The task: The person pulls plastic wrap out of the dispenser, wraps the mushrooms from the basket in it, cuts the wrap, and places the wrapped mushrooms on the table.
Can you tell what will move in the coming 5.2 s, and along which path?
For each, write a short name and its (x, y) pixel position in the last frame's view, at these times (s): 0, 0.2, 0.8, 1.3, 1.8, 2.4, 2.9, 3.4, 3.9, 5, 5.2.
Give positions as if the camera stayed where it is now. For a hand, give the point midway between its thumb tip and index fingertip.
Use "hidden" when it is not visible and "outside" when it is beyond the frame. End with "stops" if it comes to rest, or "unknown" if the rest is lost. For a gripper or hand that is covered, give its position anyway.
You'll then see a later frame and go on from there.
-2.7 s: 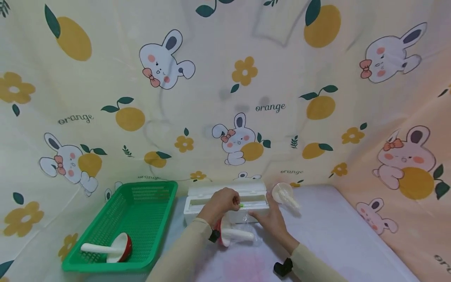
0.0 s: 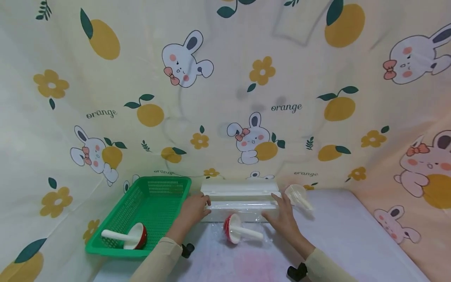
clear plastic wrap sheet: (240, 222) (241, 223) (240, 226) (239, 233) (241, 231) (241, 229) (241, 229) (242, 224) (241, 228) (244, 232) (244, 233)
left hand: (213, 208) (215, 209) (221, 214) (226, 231) (229, 231) (230, 227) (232, 226) (232, 224) (231, 228) stops
right hand: (272, 203) (269, 205) (266, 217) (264, 232) (258, 241) (257, 241) (259, 236) (261, 229) (259, 234) stops

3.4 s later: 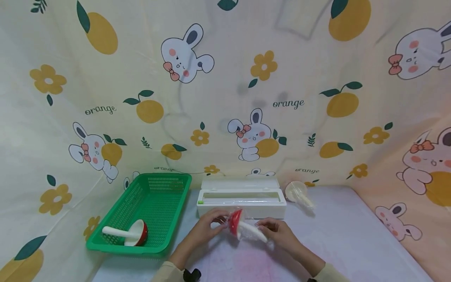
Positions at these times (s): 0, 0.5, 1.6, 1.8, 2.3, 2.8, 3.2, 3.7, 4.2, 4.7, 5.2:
red and white toy mushroom: (242, 226) (242, 231) (241, 236) (241, 237) (242, 229) (242, 227) (242, 232) (243, 225) stops
clear plastic wrap sheet: (245, 227) (244, 232) (246, 236) (246, 237) (247, 230) (247, 228) (247, 232) (248, 227) stops

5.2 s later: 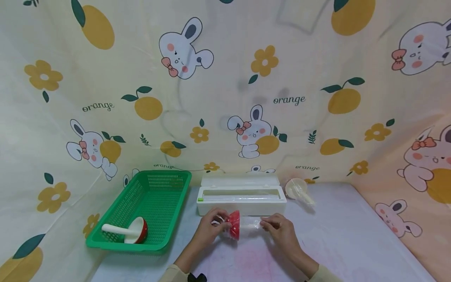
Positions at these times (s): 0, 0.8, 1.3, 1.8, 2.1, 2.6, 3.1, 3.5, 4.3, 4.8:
red and white toy mushroom: (241, 225) (243, 223) (265, 199) (293, 187) (308, 185) (321, 189) (325, 190) (325, 191) (324, 186) (324, 186)
clear plastic wrap sheet: (246, 226) (248, 225) (268, 202) (296, 190) (310, 188) (323, 192) (326, 194) (326, 194) (326, 188) (326, 188)
left hand: (234, 220) (236, 212) (222, 194) (214, 193) (214, 196) (213, 197) (213, 193) (213, 189) stops
right hand: (265, 222) (263, 227) (286, 212) (313, 201) (326, 201) (336, 204) (338, 207) (340, 207) (275, 194) (266, 195)

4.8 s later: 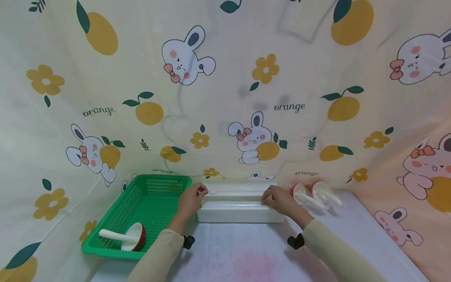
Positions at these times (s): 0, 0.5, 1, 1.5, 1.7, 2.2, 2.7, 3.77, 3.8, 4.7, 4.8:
clear plastic wrap sheet: (237, 201) (237, 197) (237, 196) (238, 193) (237, 192) (238, 190) (239, 188) (239, 181) (239, 181) (239, 176) (239, 176)
left hand: (212, 191) (211, 189) (209, 184) (209, 179) (209, 178) (209, 173) (208, 168) (208, 156) (208, 156) (207, 147) (206, 148)
right hand: (266, 201) (271, 190) (272, 184) (273, 180) (273, 178) (274, 173) (276, 167) (278, 155) (278, 154) (278, 145) (279, 145)

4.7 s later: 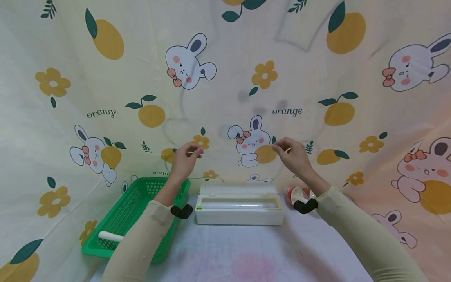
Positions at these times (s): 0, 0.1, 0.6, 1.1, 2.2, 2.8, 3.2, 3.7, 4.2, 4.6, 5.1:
red and white toy mushroom: (118, 238) (118, 238) (118, 238) (118, 238) (118, 238) (118, 238) (118, 238) (118, 238) (118, 238) (128, 238) (128, 239)
clear plastic wrap sheet: (238, 178) (238, 178) (240, 185) (241, 205) (239, 246) (239, 251) stops
left hand: (207, 149) (206, 150) (204, 165) (204, 200) (206, 280) (204, 275) (196, 260) (165, 233) (141, 229) (133, 235) (132, 238)
right hand: (276, 147) (277, 147) (282, 162) (290, 202) (287, 281) outside (282, 279) (281, 268) (281, 264) stops

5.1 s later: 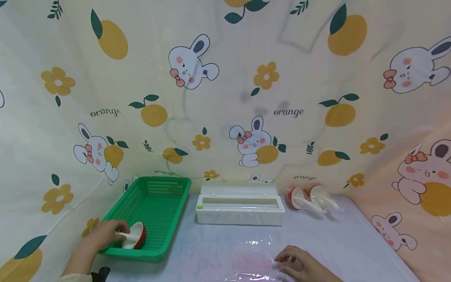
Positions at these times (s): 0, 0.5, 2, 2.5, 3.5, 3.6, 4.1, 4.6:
red and white toy mushroom: (131, 236) (135, 224) (210, 221) (238, 235) (257, 245) (257, 245) (258, 244) (256, 241)
left hand: (134, 236) (136, 224) (207, 223) (236, 235) (254, 246) (253, 246) (253, 241) (231, 243)
right hand: (283, 264) (282, 267) (280, 269) (280, 269) (281, 277) (281, 276) (284, 273) (284, 261)

